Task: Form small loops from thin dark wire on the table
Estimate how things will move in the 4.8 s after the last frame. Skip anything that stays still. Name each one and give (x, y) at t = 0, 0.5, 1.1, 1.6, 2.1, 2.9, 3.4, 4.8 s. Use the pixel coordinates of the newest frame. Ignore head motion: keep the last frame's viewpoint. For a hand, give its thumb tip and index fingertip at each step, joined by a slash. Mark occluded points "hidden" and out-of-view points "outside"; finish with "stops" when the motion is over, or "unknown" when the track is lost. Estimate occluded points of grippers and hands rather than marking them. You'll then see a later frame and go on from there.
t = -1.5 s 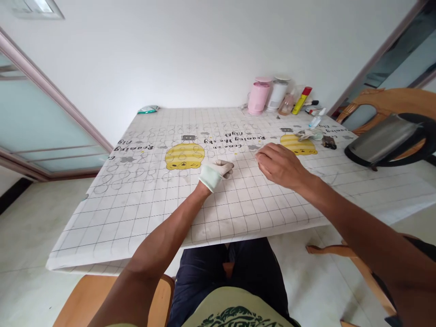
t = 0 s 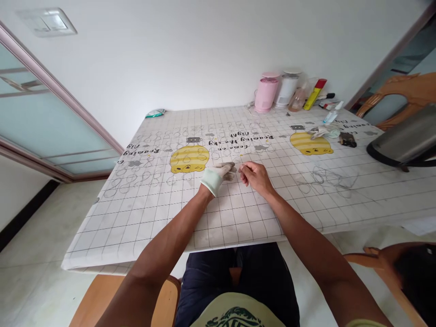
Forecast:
thin dark wire piece: (238, 168) (237, 167) (238, 168) (241, 170) (243, 171) (246, 171) (244, 169) (246, 174)
left hand: (232, 165)/(234, 164) (232, 164)/(234, 165) (235, 170)/(237, 177) (235, 170)/(238, 175) (236, 171)/(239, 174) (236, 173)/(239, 177) (233, 171)/(238, 174) (236, 178)/(241, 180)
right hand: (240, 165)/(240, 174) (240, 165)/(239, 172) (243, 165)/(239, 168) (247, 171)/(245, 172) (249, 173)/(246, 175) (255, 167)/(253, 170) (255, 164)/(251, 168) (253, 169)/(258, 179)

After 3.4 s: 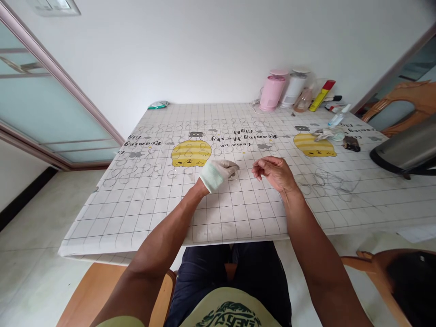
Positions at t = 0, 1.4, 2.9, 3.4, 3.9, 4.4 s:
left hand: (236, 167)/(240, 171) (238, 175)/(243, 177) (247, 166)/(249, 170) (246, 164)/(243, 168) (244, 163)/(242, 168) (240, 165)/(240, 170)
right hand: (259, 162)/(254, 166) (257, 166)/(261, 177) (253, 157)/(250, 165) (255, 160)/(253, 169) (248, 164)/(246, 165) (244, 165)/(247, 162)

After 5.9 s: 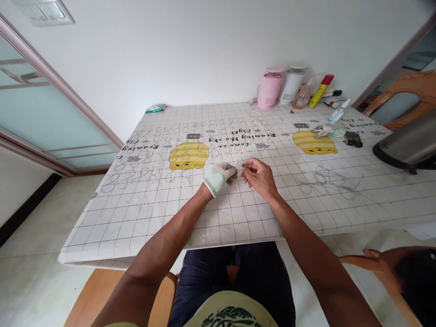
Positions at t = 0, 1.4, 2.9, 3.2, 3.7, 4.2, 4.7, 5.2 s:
right hand: (244, 171)/(241, 168) (244, 169)/(238, 168) (247, 158)/(242, 167) (248, 157)/(245, 166) (243, 163)/(242, 167) (244, 160)/(241, 165) (247, 159)/(244, 163) (249, 158)/(243, 159)

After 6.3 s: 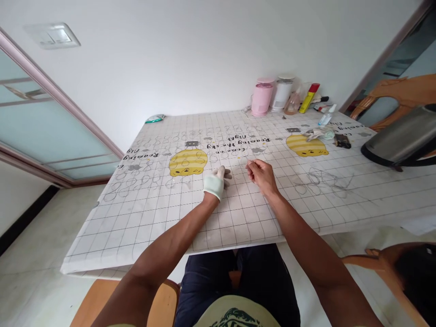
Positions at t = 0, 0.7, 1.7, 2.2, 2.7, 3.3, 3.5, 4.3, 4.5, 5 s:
thin dark wire piece: (243, 166) (206, 176) hidden hidden hidden hidden hidden hidden hidden hidden
thin dark wire piece: hidden hidden hidden hidden (348, 179) (290, 196) (280, 200) (251, 201) (252, 208) (255, 194)
left hand: (227, 167)/(232, 174) (263, 209)/(255, 214) (260, 203)/(251, 210) (257, 200)/(247, 207) (258, 204)/(252, 207) (257, 200)/(250, 208) (256, 199)/(251, 207) (249, 197)/(249, 199) (247, 193)/(248, 195) (253, 202)/(245, 202)
right hand: (247, 161)/(247, 169) (207, 170)/(210, 174) (250, 167)/(253, 173) (356, 174)/(355, 178) (355, 178)/(349, 180) (290, 202)/(288, 198) (281, 207)/(276, 200) (262, 218)/(248, 210) (259, 229)/(245, 223) (262, 199)/(257, 192)

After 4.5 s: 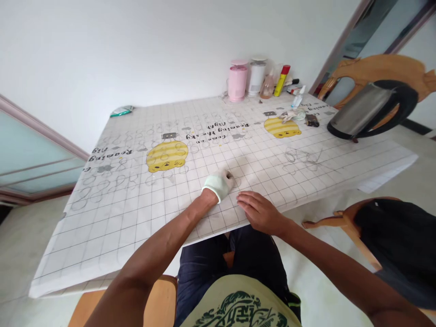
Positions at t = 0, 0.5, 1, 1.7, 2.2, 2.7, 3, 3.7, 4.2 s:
thin dark wire piece: (236, 192) (238, 178) (239, 169) (236, 170) (237, 170) (234, 170) (236, 172) (231, 176) (231, 177)
left hand: (231, 179)/(232, 181) (236, 186)/(230, 187) (236, 174)/(232, 161) (230, 174)/(235, 173) (231, 177)/(236, 176) (228, 175)/(233, 175) (230, 177)/(234, 180) (228, 174)/(231, 179) (229, 175)/(231, 182)
right hand: (245, 210)/(231, 207) (245, 182)/(240, 175) (245, 167)/(241, 167) (241, 165)/(238, 164) (243, 163)/(240, 163) (241, 164)/(236, 169) (243, 163)/(238, 169) (231, 179)/(231, 185) (227, 175)/(228, 185)

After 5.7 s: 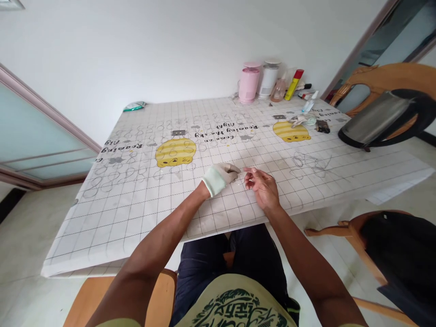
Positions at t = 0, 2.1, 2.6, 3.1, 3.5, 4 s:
right hand: (253, 169)/(245, 171) (246, 169)/(242, 170) (247, 168)/(243, 172) (239, 175)/(240, 171) (237, 178)/(239, 168) (242, 170)/(243, 165)

